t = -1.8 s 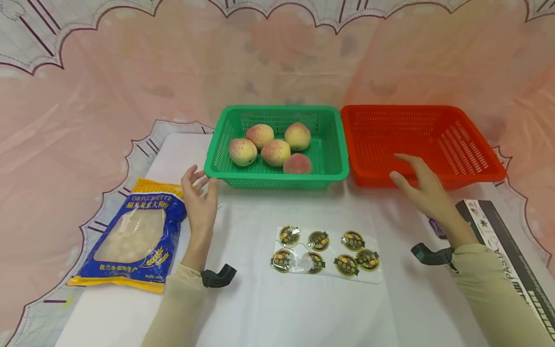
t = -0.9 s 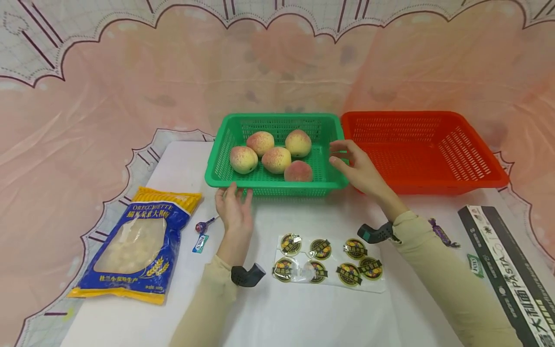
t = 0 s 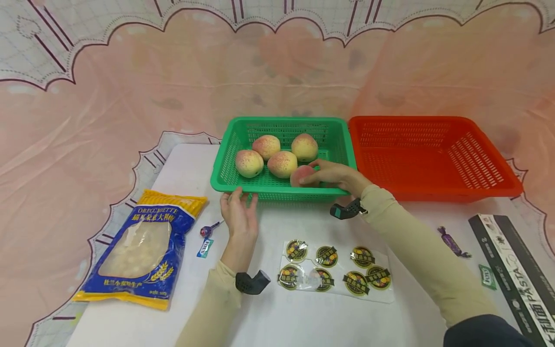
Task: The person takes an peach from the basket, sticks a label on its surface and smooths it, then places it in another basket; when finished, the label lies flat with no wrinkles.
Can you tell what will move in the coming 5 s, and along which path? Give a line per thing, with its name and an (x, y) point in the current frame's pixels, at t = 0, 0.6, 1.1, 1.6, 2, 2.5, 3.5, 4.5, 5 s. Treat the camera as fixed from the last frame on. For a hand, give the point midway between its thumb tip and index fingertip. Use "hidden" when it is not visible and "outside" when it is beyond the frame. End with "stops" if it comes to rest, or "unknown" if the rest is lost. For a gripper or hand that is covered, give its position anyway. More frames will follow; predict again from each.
pink peach: (304, 177) (302, 174) (307, 168) (320, 173) (324, 185) (325, 213) (325, 221) stops
round black and gold sticker: (362, 256) (362, 256) (362, 256) (362, 256) (362, 256) (362, 256) (362, 256) (363, 251) (356, 239)
left hand: (232, 186) (231, 187) (231, 185) (230, 186) (230, 185) (231, 184) (295, 237) (297, 237) (300, 215)
right hand: (299, 173) (296, 170) (302, 159) (315, 165) (320, 178) (321, 206) (325, 212) (356, 249) (351, 237)

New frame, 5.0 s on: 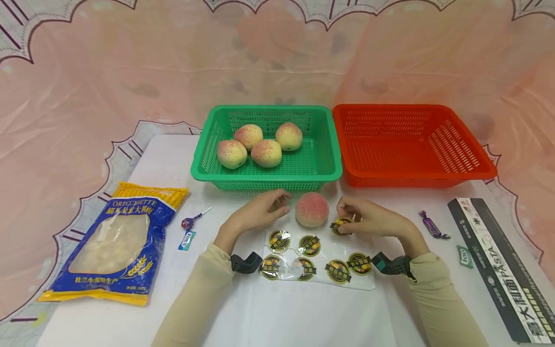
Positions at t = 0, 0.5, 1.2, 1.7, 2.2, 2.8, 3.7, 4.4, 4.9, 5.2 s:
round black and gold sticker: (342, 227) (325, 219) (314, 219) (314, 218) (312, 215) (310, 216) (309, 215) (307, 219) stops
left hand: (285, 205) (307, 201) (305, 200) (305, 200) (308, 205) (307, 208) (304, 209) stops
right hand: (336, 225) (317, 216) (314, 220) (317, 220) (313, 206) (308, 205) (307, 206) (310, 213) (309, 213) (321, 202)

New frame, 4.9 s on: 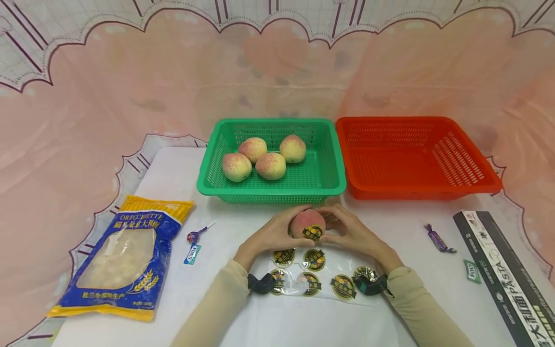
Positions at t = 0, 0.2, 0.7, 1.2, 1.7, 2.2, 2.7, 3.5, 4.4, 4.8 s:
pink peach: (308, 226) (307, 227) (307, 226) (308, 229) (319, 219) (340, 169) (352, 139) (359, 139) (357, 147) (354, 152)
round black and gold sticker: (312, 233) (312, 234) (314, 234) (315, 237) (323, 228) (347, 170) (363, 136) (370, 135) (365, 146) (364, 148)
left hand: (307, 224) (306, 224) (307, 222) (308, 226) (316, 214) (333, 160) (349, 128) (356, 132) (352, 142) (357, 136)
right hand: (314, 225) (325, 214) (418, 192) (449, 179) (438, 182) stops

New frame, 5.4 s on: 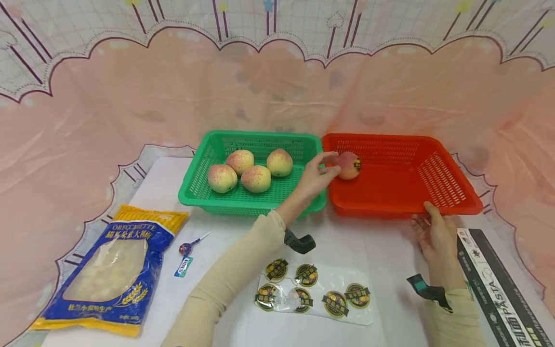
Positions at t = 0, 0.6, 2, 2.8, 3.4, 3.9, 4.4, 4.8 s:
left hand: (334, 160) (290, 189) (231, 206) (224, 207) stops
right hand: (421, 201) (419, 205) (308, 156) (281, 148) (271, 156) stops

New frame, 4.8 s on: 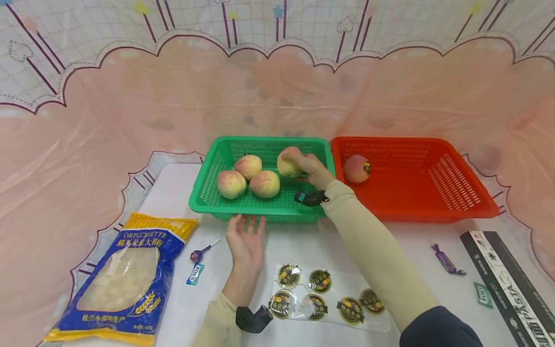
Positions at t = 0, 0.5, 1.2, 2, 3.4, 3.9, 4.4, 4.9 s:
yellow-pink peach: (290, 162) (294, 161) (305, 177) (325, 219) (326, 242) stops
left hand: (235, 214) (237, 212) (241, 212) (241, 211) (289, 259) (290, 263) (289, 272) (283, 266)
right hand: (282, 158) (287, 155) (299, 171) (322, 213) (321, 236) (322, 237) (334, 235) (336, 236)

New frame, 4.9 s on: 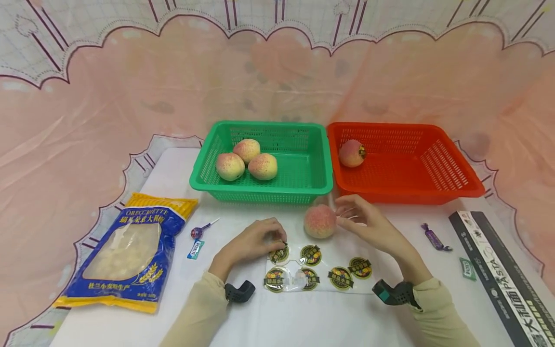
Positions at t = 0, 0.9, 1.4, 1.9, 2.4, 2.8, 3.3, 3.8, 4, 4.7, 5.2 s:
round black and gold sticker: (278, 253) (322, 231) (323, 227) (326, 229) (322, 226) stops
left hand: (280, 244) (312, 220) (315, 220) (317, 222) (312, 218) (310, 218) (312, 209) (310, 210) stops
right hand: (331, 214) (322, 235) (329, 230) (331, 233) (326, 230) (326, 228) (324, 215) stops

